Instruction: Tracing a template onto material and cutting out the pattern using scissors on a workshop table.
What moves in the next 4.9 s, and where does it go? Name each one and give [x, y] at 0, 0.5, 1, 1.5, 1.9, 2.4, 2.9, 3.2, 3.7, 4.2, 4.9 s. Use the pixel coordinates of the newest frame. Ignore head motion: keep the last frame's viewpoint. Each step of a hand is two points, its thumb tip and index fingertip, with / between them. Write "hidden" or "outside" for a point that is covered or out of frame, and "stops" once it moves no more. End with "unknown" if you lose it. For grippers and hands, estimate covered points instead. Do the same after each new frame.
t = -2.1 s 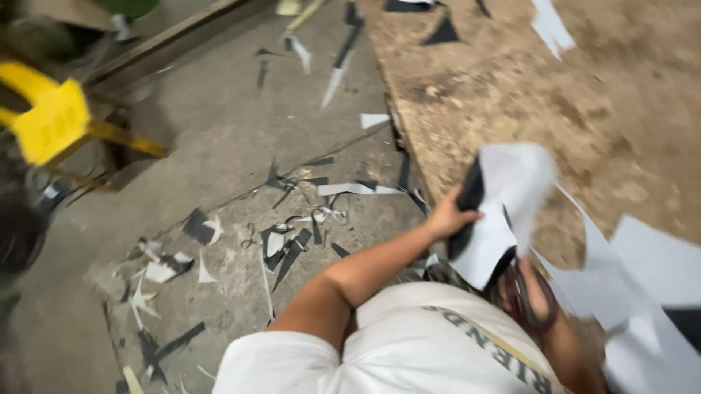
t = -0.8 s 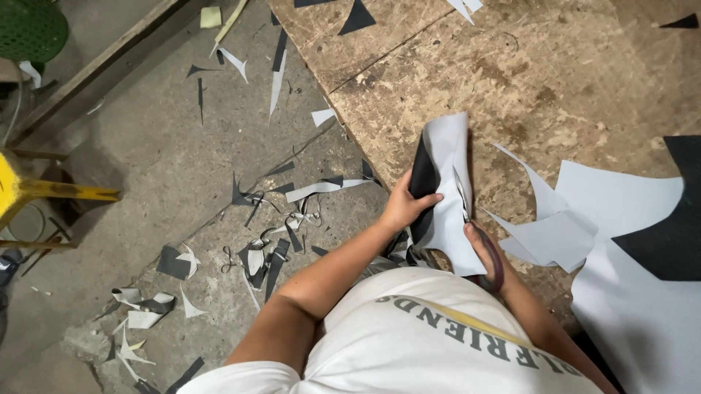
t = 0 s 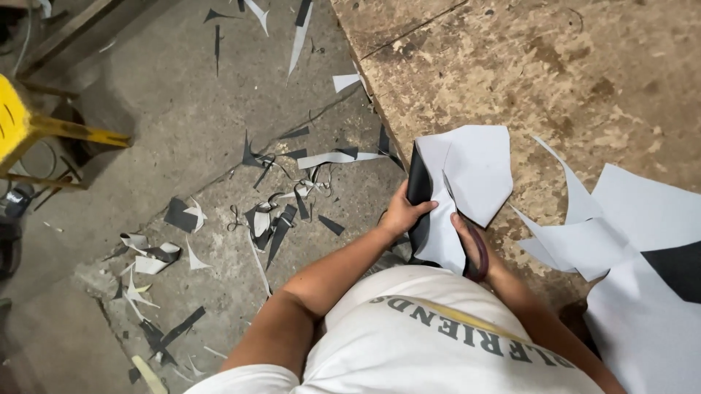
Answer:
maroon-handled scissors: [467, 230] [469, 232] [466, 215] [464, 187] [466, 170] [480, 158] [568, 202] [506, 202] [497, 180] [496, 172] [498, 171]
crescent-shaped grey and black material piece: [434, 197] [435, 197] [439, 198] [443, 195] [444, 190] [442, 183] [425, 95] [433, 90] [434, 89] stops
left hand: [442, 201]/[425, 179] [419, 187]/[417, 190] [432, 195]/[434, 198] [438, 196]/[439, 201] [439, 195]/[439, 203] [432, 180]/[429, 180] [465, 101]/[475, 74] [469, 135]/[480, 112] [477, 148]/[489, 129] [497, 141]/[495, 135] [497, 136]/[491, 138]
right hand: [439, 207]/[433, 217] [437, 189]/[442, 199] [441, 176]/[444, 188] [442, 172]/[439, 186] [449, 161]/[451, 175] [477, 150]/[461, 173] [574, 186]/[548, 194] [508, 203]/[492, 210] [497, 168]/[476, 185] [494, 160]/[478, 181] [497, 153]/[481, 177]

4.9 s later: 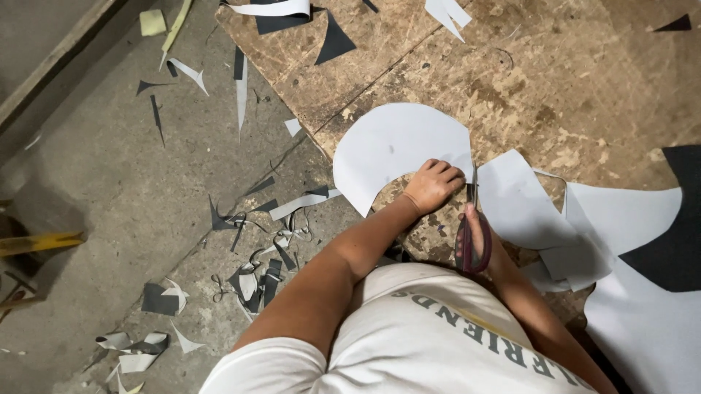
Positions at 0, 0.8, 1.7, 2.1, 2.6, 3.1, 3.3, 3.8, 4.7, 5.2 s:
maroon-handled scissors: [472, 210] [476, 206] [527, 246] [553, 308] [560, 328] stops
crescent-shaped grey and black material piece: [394, 138] [397, 138] [402, 152] [417, 165] [416, 184] [416, 184] [416, 184] [417, 179] [407, 102] [411, 124]
small rounded grey material piece: [519, 201] [519, 201] [519, 201] [519, 201] [519, 201] [519, 201] [519, 201] [519, 201] [519, 201] [495, 192]
angular grey material scrap: [573, 263] [573, 263] [573, 263] [573, 263] [573, 263] [558, 260] [539, 269] [631, 317] [616, 314] [616, 314]
left hand: [463, 182]/[458, 183] [466, 182]/[461, 182] [342, 168]/[324, 162] [389, 220]/[379, 214] [402, 267]/[391, 254] [404, 304]/[397, 296] [408, 285]/[398, 276] [397, 239]/[392, 239] [403, 166]/[397, 158] [423, 235]/[422, 226]
right hand: [469, 201]/[458, 219] [469, 199]/[462, 219] [509, 238]/[520, 238] [552, 319]/[553, 293] [577, 297]/[586, 281] [554, 239]/[589, 220] [537, 249]/[539, 241] [643, 297]/[642, 293] [571, 222]/[603, 222] [504, 224]/[525, 217]

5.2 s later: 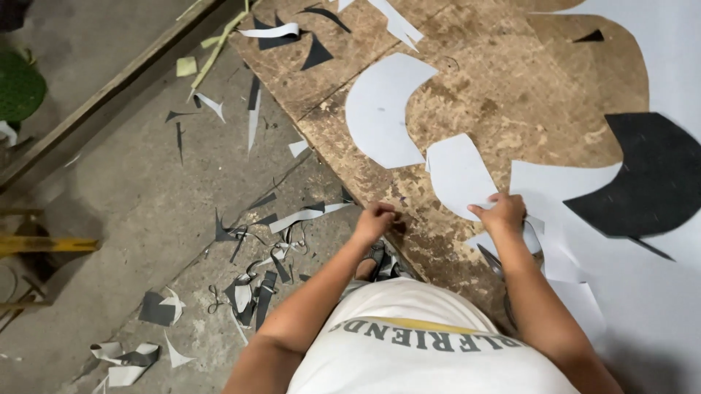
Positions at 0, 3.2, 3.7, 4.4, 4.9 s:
small rounded grey material piece: [461, 177] hidden hidden hidden [398, 144]
left hand: [396, 214]/[395, 207] [442, 268]/[459, 249] [382, 292]/[369, 269] [415, 260]/[432, 224] [377, 171]/[382, 152]

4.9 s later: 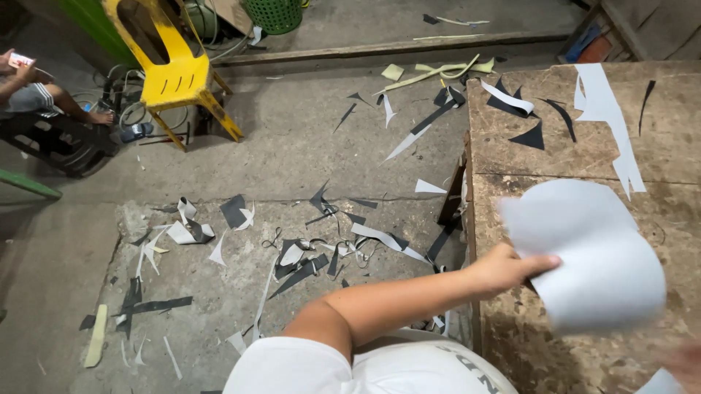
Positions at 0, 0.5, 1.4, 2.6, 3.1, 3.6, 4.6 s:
maroon-handled scissors: hidden hidden outside [531, 386] [534, 386] [544, 391] [542, 387]
small rounded grey material piece: [592, 268] [548, 264] [493, 289] [499, 305] [501, 308] [508, 323] [520, 313]
left hand: [561, 275]/[568, 262] [539, 264]/[537, 246] [486, 301]/[478, 295] [491, 322]/[482, 321] [491, 327]/[484, 325] [500, 339]/[491, 339] [511, 331]/[498, 325]
right hand: [649, 311]/[609, 316] [578, 331]/[550, 314] outside [529, 380]/[507, 388] [535, 379]/[510, 391] [547, 376]/[521, 387] [543, 376]/[516, 385]

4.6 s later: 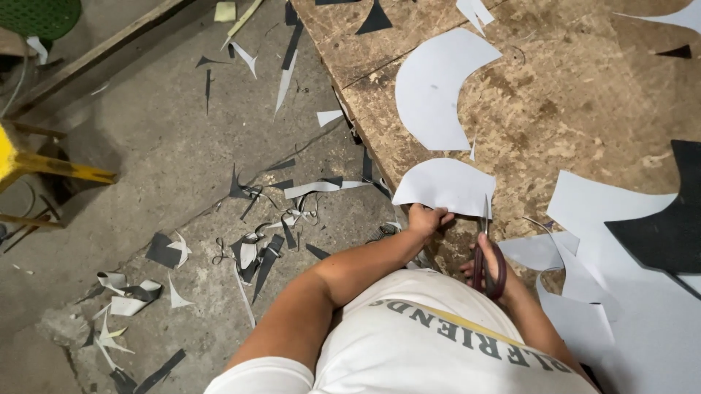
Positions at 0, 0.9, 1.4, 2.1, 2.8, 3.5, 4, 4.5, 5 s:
maroon-handled scissors: [485, 239] [501, 242] [525, 220] [555, 208] [548, 211] [457, 225] [466, 224] [472, 219] [478, 220]
small rounded grey material piece: [447, 187] [459, 204] [470, 214] [481, 201] [482, 204] [422, 133] [418, 140] [436, 153] [435, 170]
left hand: [446, 207]/[436, 207] [455, 224]/[446, 215] [457, 208]/[454, 208] [424, 161]/[448, 176] [462, 201]/[464, 192] [402, 147]/[388, 114] [400, 151]/[385, 117] [418, 166]/[401, 127] [416, 187]/[404, 145]
right hand: [481, 232]/[468, 248] [496, 222]/[480, 245] [527, 209]/[512, 224] [511, 200]/[537, 194] [507, 201]/[538, 203] [460, 234]/[444, 217] [458, 239]/[446, 216] [461, 232]/[451, 213] [473, 227]/[458, 222]

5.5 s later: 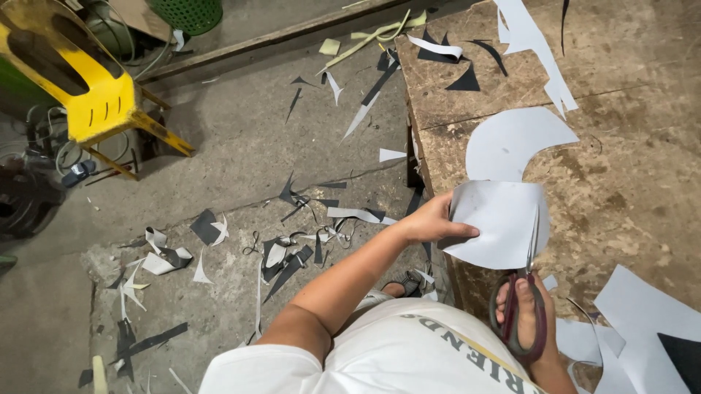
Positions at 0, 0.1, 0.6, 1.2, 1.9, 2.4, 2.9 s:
maroon-handled scissors: [527, 279] [529, 275] [549, 259] [557, 225] [581, 243] [507, 234] [532, 275]
small rounded grey material piece: [498, 224] [498, 229] [486, 240] [474, 233] [498, 204] [437, 151] [460, 168]
left hand: [475, 234]/[474, 201] [475, 238]/[476, 202] [473, 249]/[480, 219] [459, 243]/[473, 221] [464, 235]/[485, 202] [425, 180]/[416, 166] [443, 182]/[436, 165]
right hand: [520, 278]/[508, 285] [523, 277]/[509, 279] [549, 255]/[529, 254] [523, 231]/[529, 217] [529, 225]/[578, 227] [488, 235]/[495, 224] [511, 275]/[524, 269]

